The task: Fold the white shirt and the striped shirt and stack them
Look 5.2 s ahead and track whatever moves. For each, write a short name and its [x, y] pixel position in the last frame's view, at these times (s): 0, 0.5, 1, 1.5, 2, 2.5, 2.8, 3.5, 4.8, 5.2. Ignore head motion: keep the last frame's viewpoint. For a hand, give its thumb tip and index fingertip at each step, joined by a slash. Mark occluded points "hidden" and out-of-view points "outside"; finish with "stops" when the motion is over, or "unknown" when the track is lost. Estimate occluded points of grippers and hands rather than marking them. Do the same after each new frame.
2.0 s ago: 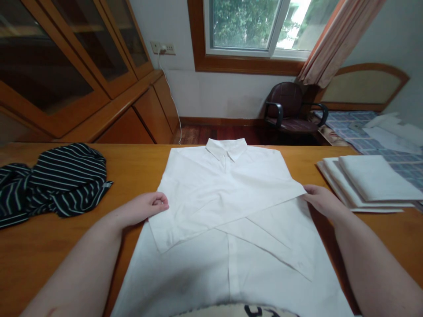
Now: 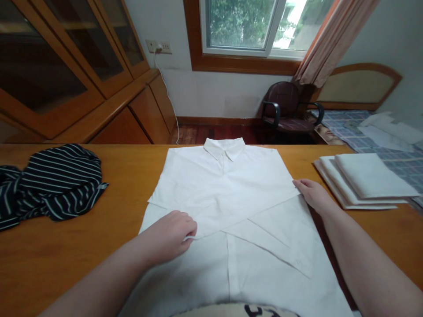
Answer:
left hand: [188, 238]/[190, 240] [185, 242]/[185, 242] [201, 231]/[200, 230] [254, 174]/[268, 167] [243, 175]/[254, 171] [258, 184]/[266, 180] [255, 180]/[259, 179] [253, 176]/[256, 176] [266, 184]/[265, 185] [261, 180]/[261, 180]
right hand: [292, 181]/[293, 189] [290, 182]/[291, 188] [287, 184]/[292, 190] [278, 196]/[276, 197] [286, 201]/[286, 205] [287, 196]/[293, 202] [280, 194]/[285, 193] [283, 192]/[287, 199] stops

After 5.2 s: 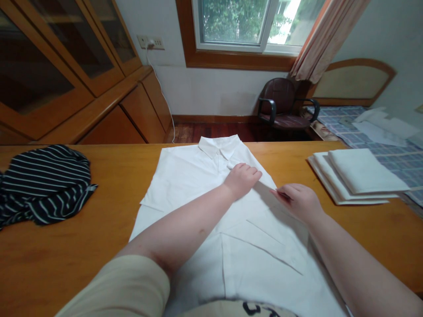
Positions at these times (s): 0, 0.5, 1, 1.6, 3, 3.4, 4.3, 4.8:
left hand: [255, 177]/[255, 178] [237, 165]/[236, 166] [261, 185]/[263, 177] [254, 178]/[257, 179] [237, 157]/[236, 158] [238, 156]/[237, 149] [267, 172]/[267, 158] [265, 163]/[261, 150]
right hand: [274, 192]/[281, 199] [278, 189]/[285, 195] [276, 190]/[284, 197] [276, 190]/[283, 197] [283, 182]/[286, 188] [285, 175]/[289, 184] [289, 178]/[292, 186] [291, 179]/[294, 188]

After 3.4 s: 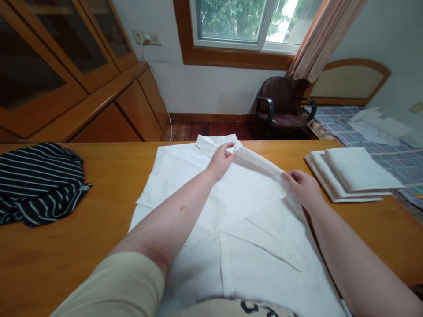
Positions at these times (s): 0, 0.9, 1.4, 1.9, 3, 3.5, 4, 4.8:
left hand: [235, 155]/[235, 147] [264, 170]/[264, 156] [262, 161]/[259, 149] [196, 173]/[196, 162] unknown
right hand: [282, 174]/[286, 182] [286, 176]/[289, 184] [289, 177]/[291, 187] [277, 153]/[276, 160] unknown

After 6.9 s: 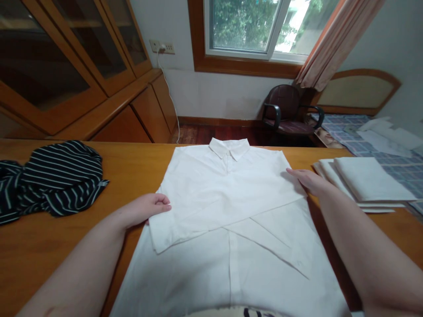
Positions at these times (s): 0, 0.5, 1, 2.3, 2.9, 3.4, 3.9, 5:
left hand: [173, 209]/[168, 210] [173, 209]/[168, 210] [172, 209]/[169, 209] [172, 210]/[169, 208] [173, 210]/[169, 208] [173, 210]/[169, 209] [172, 209]/[169, 208] [172, 191]/[167, 192]
right hand: [285, 171]/[285, 178] [284, 170]/[287, 174] [289, 181]/[294, 184] [293, 184]/[302, 196] [296, 188]/[304, 195] [294, 180]/[299, 186] [282, 162]/[283, 166] [265, 158]/[274, 145]

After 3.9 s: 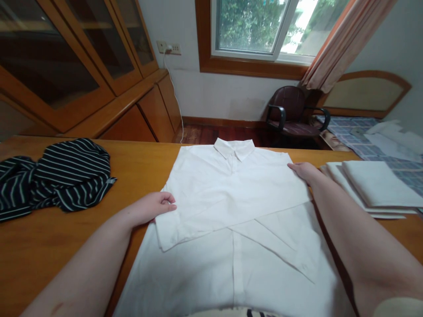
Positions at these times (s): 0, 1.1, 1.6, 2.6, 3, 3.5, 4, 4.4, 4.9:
white collared shirt: [235, 221] [236, 221] [237, 222] [235, 219] [233, 218] [233, 218] [233, 217] [234, 216] [234, 212]
left hand: [178, 208]/[174, 207] [177, 190]/[172, 191] [207, 223]/[215, 203] [217, 171]/[216, 156] [190, 155]/[177, 147] [186, 153]/[176, 142] unknown
right hand: [287, 164]/[288, 169] [270, 160]/[279, 147] [270, 188]/[269, 173] [234, 178]/[233, 162] [273, 157]/[281, 150] [281, 158]/[288, 151] [282, 157]/[284, 159] [283, 157]/[285, 159] [291, 142]/[296, 141]

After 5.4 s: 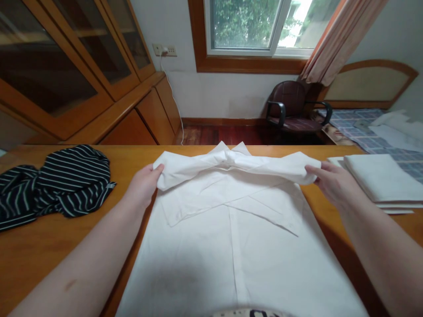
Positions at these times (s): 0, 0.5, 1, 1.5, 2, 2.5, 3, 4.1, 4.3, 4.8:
white collared shirt: [233, 217] [233, 217] [235, 216] [233, 218] [234, 219] [233, 219] [234, 224] [233, 230] [234, 232] [234, 234]
left hand: [165, 166]/[167, 167] [172, 184]/[171, 189] [168, 170]/[170, 170] [164, 185]/[168, 181] [165, 196]/[167, 186] [166, 176]/[164, 166] [165, 198]/[169, 194] [200, 211]/[197, 186] [206, 205]/[199, 185] [197, 224]/[205, 229]
right hand: [304, 168]/[304, 166] [293, 180]/[293, 180] [295, 167]/[297, 168] [296, 170]/[295, 173] [291, 179]/[291, 181] [294, 169]/[294, 164] [301, 190]/[303, 189] [269, 202]/[265, 186] [259, 207]/[261, 192] [269, 218]/[271, 223]

